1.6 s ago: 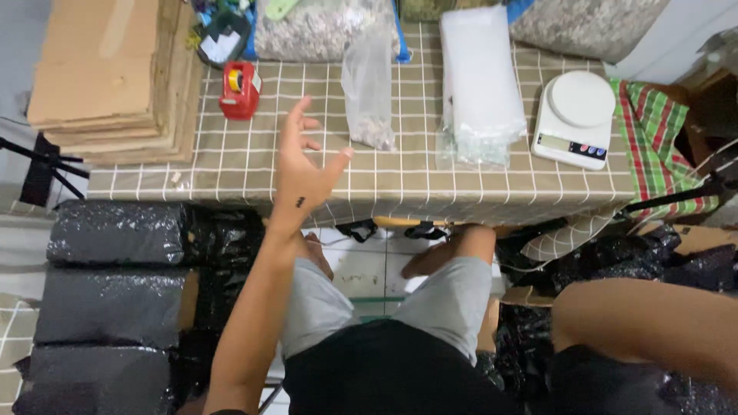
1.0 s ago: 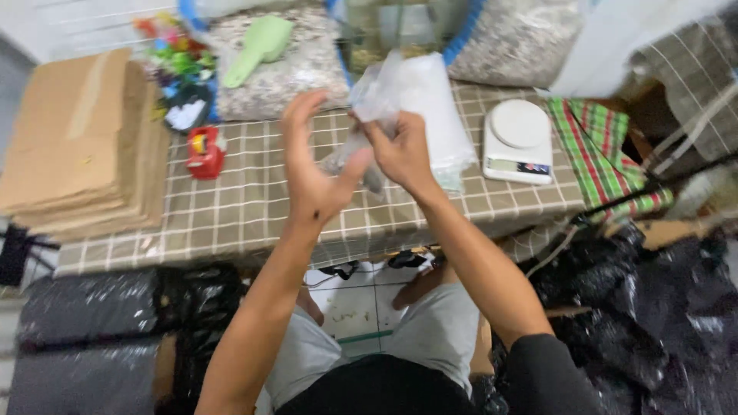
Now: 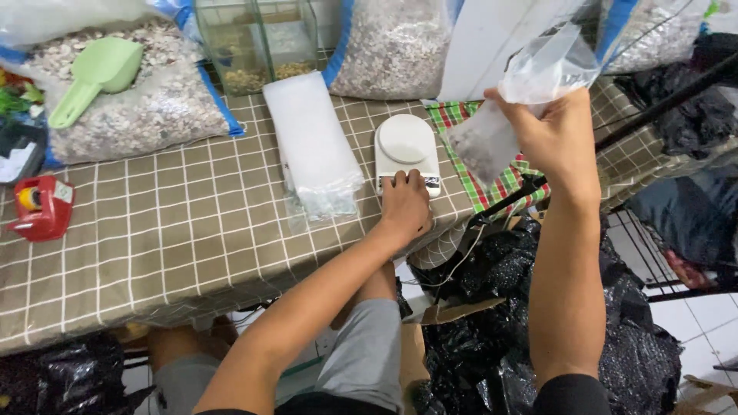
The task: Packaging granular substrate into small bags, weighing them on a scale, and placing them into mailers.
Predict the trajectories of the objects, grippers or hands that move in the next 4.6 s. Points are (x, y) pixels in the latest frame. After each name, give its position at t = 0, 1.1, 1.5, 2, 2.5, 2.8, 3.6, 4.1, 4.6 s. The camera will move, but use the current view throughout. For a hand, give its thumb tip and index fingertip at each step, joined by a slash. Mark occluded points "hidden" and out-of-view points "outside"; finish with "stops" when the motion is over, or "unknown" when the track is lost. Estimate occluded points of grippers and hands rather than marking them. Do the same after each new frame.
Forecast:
small clear bag of granules: (513, 115) (425, 98) (407, 103) (420, 112) (424, 108) (427, 105) (421, 104) (252, 133) (159, 110)
left hand: (430, 208)/(417, 182) (197, 210)/(201, 208) (198, 213)/(199, 211) (196, 214)/(198, 213) (198, 212)/(199, 211) (198, 212)/(199, 211) (192, 207)/(185, 194) (254, 229)/(252, 140) (182, 142)/(192, 155)
right hand: (491, 94)/(497, 88) (437, 50)/(429, 70) (403, 93)/(414, 99) (429, 108)/(436, 114) (406, 121)/(422, 108) (472, 85)/(481, 76) (454, 59)/(454, 40) (260, 58)/(243, 0) (244, 69)/(240, 71)

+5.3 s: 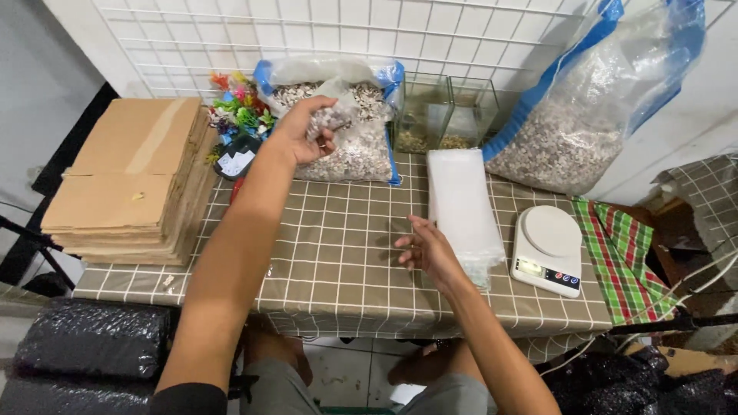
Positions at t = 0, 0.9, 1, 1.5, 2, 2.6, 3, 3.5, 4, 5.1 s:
small clear bag of granules: (332, 108) (359, 173) (364, 174) (385, 229) (394, 233) (397, 232) (420, 232) (469, 208) (613, 203) (588, 194)
left hand: (335, 98)/(332, 116) (369, 221)/(356, 229) (369, 226)/(355, 236) (372, 224)/(352, 191) (377, 202)/(375, 184) (382, 208)/(386, 189) (402, 183)/(417, 165) (431, 155)/(440, 135) (371, 224)/(368, 220) (372, 232)/(370, 227)
right hand: (415, 223)/(410, 219) (372, 148)/(369, 143) (378, 151)/(376, 148) (400, 213)/(397, 212) (410, 228)/(413, 221) (414, 202)/(414, 182) (523, 180)/(490, 172) (457, 222)/(447, 221) (614, 186)/(608, 190) (568, 208)/(572, 198)

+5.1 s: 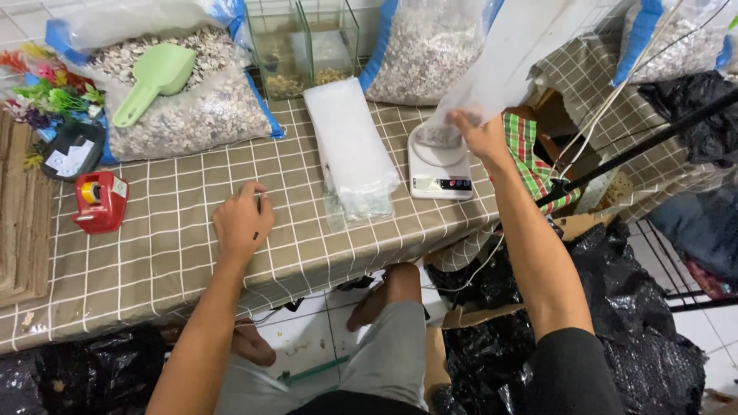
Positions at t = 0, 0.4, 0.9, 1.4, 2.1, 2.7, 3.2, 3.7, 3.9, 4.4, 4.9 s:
light green plastic scoop: (157, 78) (157, 78) (157, 78) (157, 78) (166, 78) (134, 62) (152, 71) (160, 76) stops
left hand: (265, 198)/(263, 193) (264, 198)/(263, 194) (264, 199)/(264, 193) (240, 176)/(238, 167) (157, 108)/(145, 106) (117, 100)/(102, 88) (132, 117)/(117, 96) (172, 89)/(126, 57) (363, 111)/(352, 55) (468, 81)/(466, 79) (463, 69)/(468, 66)
right hand: (449, 119)/(450, 109) (435, 131)/(455, 105) (473, 119)/(501, 83) (487, 90)/(495, 66) (500, 68)/(494, 65) (493, 90)/(499, 78) (481, 93)/(487, 70) (487, 86)/(493, 63) (493, 80)/(492, 74) (504, 77)/(503, 73) (509, 97)/(499, 96)

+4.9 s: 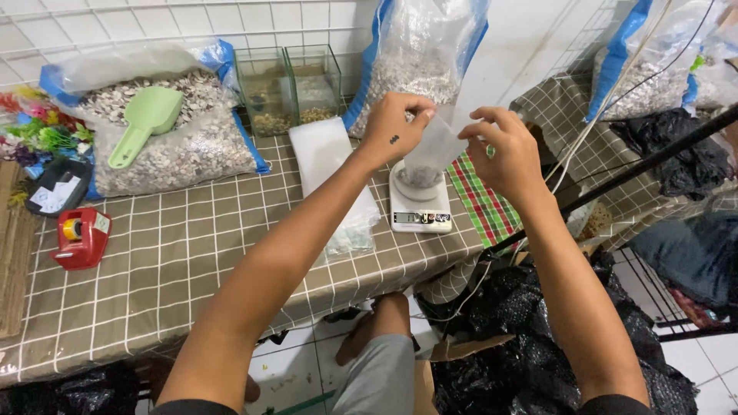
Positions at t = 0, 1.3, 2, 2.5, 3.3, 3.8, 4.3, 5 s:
light green plastic scoop: (148, 120) (148, 120) (148, 120) (147, 113) (280, 93) (423, 76) (236, 33) (136, 112)
left hand: (432, 112)/(436, 109) (402, 99)/(413, 100) (288, 95)/(315, 65) (135, 148)/(122, 138) (227, 128)/(228, 92) (359, 69)/(400, 44) (198, 45)/(198, 13) (127, 128)/(109, 118)
right hand: (475, 138)/(466, 137) (463, 114)/(461, 127) (457, 113)/(453, 117) (474, 130)/(453, 109) (458, 127)/(448, 99) (457, 126)/(449, 94) (453, 107)/(441, 96) (453, 105)/(447, 103)

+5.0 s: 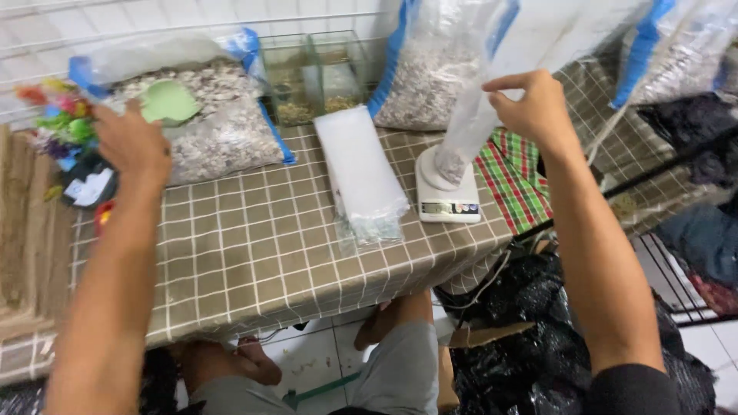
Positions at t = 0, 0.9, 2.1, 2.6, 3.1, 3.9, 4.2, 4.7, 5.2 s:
light green plastic scoop: (164, 104) (215, 74) (457, 74) (449, 67) (447, 72) (459, 77) (465, 79) (463, 77) (434, 52)
left hand: (156, 120)/(138, 110) (190, 107)/(170, 75) (414, 88)/(420, 49) (401, 84)/(404, 42) (401, 89)/(406, 47) (423, 92)/(431, 54) (429, 97)/(441, 54) (429, 94)/(438, 53) (398, 74)/(400, 29)
right hand: (491, 94)/(483, 92) (505, 90)/(491, 81) (513, 102)/(493, 78) (505, 94)/(489, 81) (502, 96)/(485, 87) (503, 101)/(492, 87) (501, 101)/(491, 84) (503, 103)/(492, 83) (506, 95)/(489, 84)

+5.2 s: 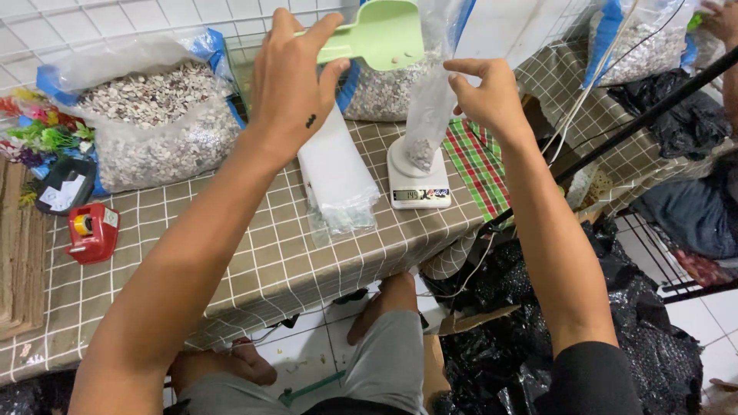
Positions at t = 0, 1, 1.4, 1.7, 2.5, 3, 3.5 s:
small clear bag of granules: (430, 119) (430, 123) (429, 118) (429, 118) (429, 109) (259, 215) (204, 259)
light green plastic scoop: (376, 37) (452, 43) (122, 53) (145, 111) (140, 103) stops
left hand: (343, 60)/(339, 16) (421, 28)/(429, 26) (99, 66)/(65, 64) (134, 88)/(90, 72) (144, 138)/(43, 97) (234, 262)/(225, 192) (180, 283)/(165, 221)
right hand: (455, 77)/(441, 67) (464, 82)/(457, 65) (435, 103)/(454, 78) (446, 118)/(454, 96) (444, 74)/(444, 73) (285, 178)/(280, 186) (212, 229)/(219, 227)

